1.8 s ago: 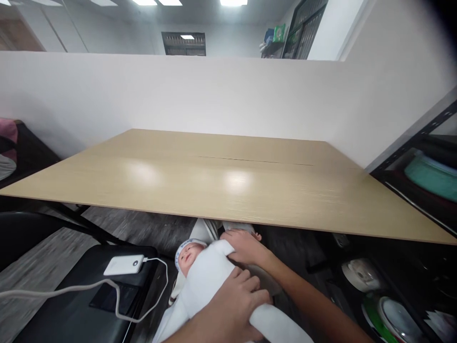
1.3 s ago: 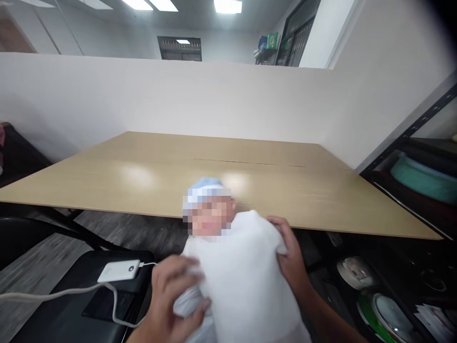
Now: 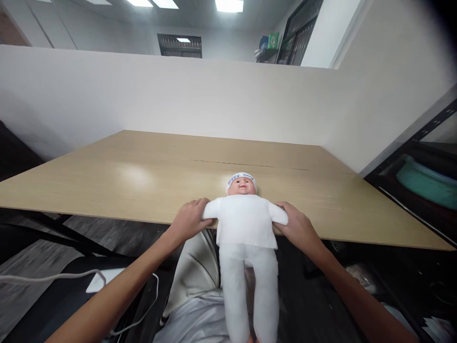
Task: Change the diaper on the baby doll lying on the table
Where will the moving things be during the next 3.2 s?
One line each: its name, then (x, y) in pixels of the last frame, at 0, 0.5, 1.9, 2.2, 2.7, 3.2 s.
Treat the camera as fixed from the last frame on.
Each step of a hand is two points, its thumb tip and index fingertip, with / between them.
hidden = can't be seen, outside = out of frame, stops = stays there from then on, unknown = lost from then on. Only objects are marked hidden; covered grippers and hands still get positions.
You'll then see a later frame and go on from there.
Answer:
baby doll in white outfit: (247, 242) (243, 220) (235, 157) stops
left hand: (210, 217)/(210, 208) (209, 204)/(203, 199) (210, 158)/(206, 152) (209, 156)/(206, 152) (208, 153)/(206, 154) (208, 160)/(205, 154)
right hand: (275, 218)/(274, 209) (277, 211)/(281, 208) (258, 160)/(262, 162) (259, 161)/(262, 155) (261, 161)/(262, 159) (261, 163)/(262, 159)

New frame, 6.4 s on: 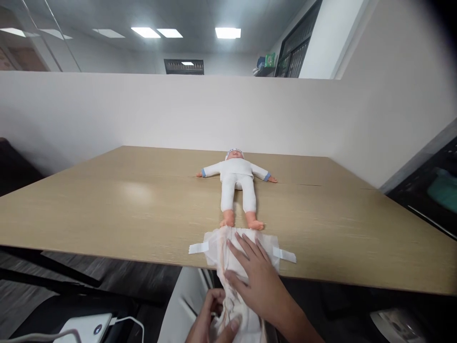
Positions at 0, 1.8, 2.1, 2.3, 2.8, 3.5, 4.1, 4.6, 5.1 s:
baby doll in white outfit: (236, 175) (234, 164) (233, 163) (235, 165) (234, 172) (235, 174) (234, 182) stops
white diaper with orange print: (239, 284) (236, 202) (235, 200) (234, 199) (235, 198) (235, 198) (236, 199) (236, 184) (234, 181)
left hand: (235, 319)/(230, 300) (247, 159)/(250, 152) (246, 162)/(249, 155) (248, 173)/(251, 165) (223, 201)/(229, 188) (209, 207)/(227, 198) (227, 213)/(226, 204) (227, 174)/(225, 178) unknown
right hand: (228, 274)/(226, 242) (227, 179)/(225, 172) unknown

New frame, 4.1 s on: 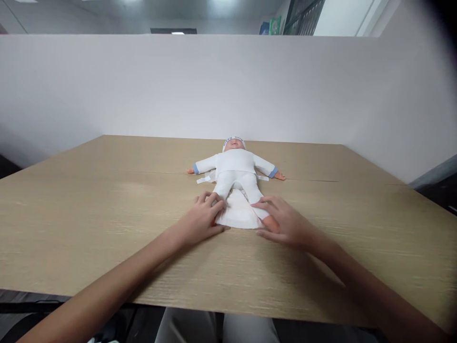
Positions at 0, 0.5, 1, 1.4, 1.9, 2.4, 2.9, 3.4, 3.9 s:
white diaper with orange print: (238, 208) (238, 187) (235, 179) (235, 194) (238, 197) (238, 200) (236, 202) (239, 196) (234, 195)
left hand: (226, 226)/(225, 212) (225, 174)/(223, 178) unknown
right hand: (259, 226)/(253, 207) (257, 177)/(253, 180) (246, 161)/(246, 169) (255, 175)/(256, 174) (268, 196)/(273, 197) (272, 190)/(276, 199) (250, 176)/(251, 183) (258, 194)/(250, 178) (254, 193)/(245, 179)

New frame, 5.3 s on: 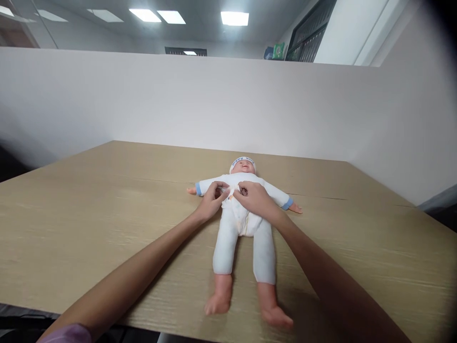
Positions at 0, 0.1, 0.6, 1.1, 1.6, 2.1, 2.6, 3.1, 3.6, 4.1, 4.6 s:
left hand: (230, 190)/(228, 188) (230, 191)/(228, 188) (229, 193)/(226, 186) (227, 191)/(223, 186) (241, 234)/(233, 229) (241, 227)/(231, 230) (240, 228)/(230, 230) (239, 225)/(227, 214) (240, 219)/(237, 221) (234, 215)/(234, 217) (229, 211)/(228, 215)
right hand: (236, 192)/(246, 197) (234, 193)/(245, 197) (238, 191)/(247, 196) (246, 193)/(255, 197) (256, 233)/(255, 233) (250, 238)/(246, 229) (248, 237)/(250, 233) (253, 227)/(261, 222) (252, 226)/(252, 226) (254, 222)/(254, 222) (266, 219)/(265, 221)

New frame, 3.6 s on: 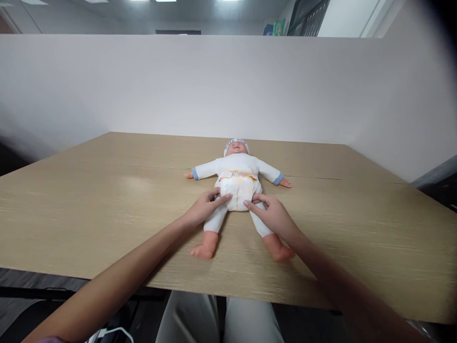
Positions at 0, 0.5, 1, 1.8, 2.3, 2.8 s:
baby doll in white outfit: (237, 176) (237, 176) (237, 176) (239, 179) (338, 328) outside
left hand: (233, 195)/(232, 199) (228, 192)/(229, 195) (223, 189)/(223, 193) (218, 174)/(210, 172) (250, 336)/(231, 301) outside
right hand: (245, 202)/(247, 204) (247, 198)/(248, 199) (258, 195)/(257, 198) (262, 175)/(262, 174) (328, 246)/(310, 220) outside

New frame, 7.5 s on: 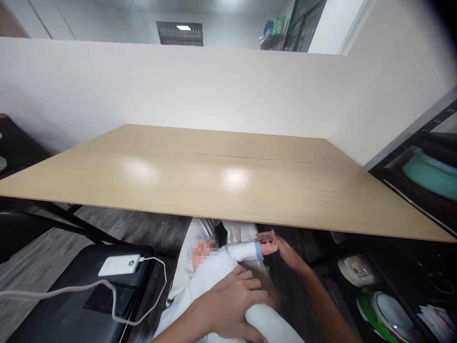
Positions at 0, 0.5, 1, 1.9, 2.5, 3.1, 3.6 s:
baby doll in white outfit: (228, 284) (219, 284) (222, 300) (248, 239) (237, 188) (235, 152) (235, 152)
left hand: outside/(273, 312) (262, 341)/(266, 311) (213, 335)/(219, 335) (214, 214)/(213, 199) (213, 176)/(207, 172) (211, 149)/(207, 144) (208, 148)/(206, 145)
right hand: (272, 230)/(259, 237) (237, 261)/(229, 252) (243, 250)/(234, 228) (277, 217)/(275, 209) (266, 182)/(266, 181) (258, 154)/(261, 151) (260, 155)/(263, 151)

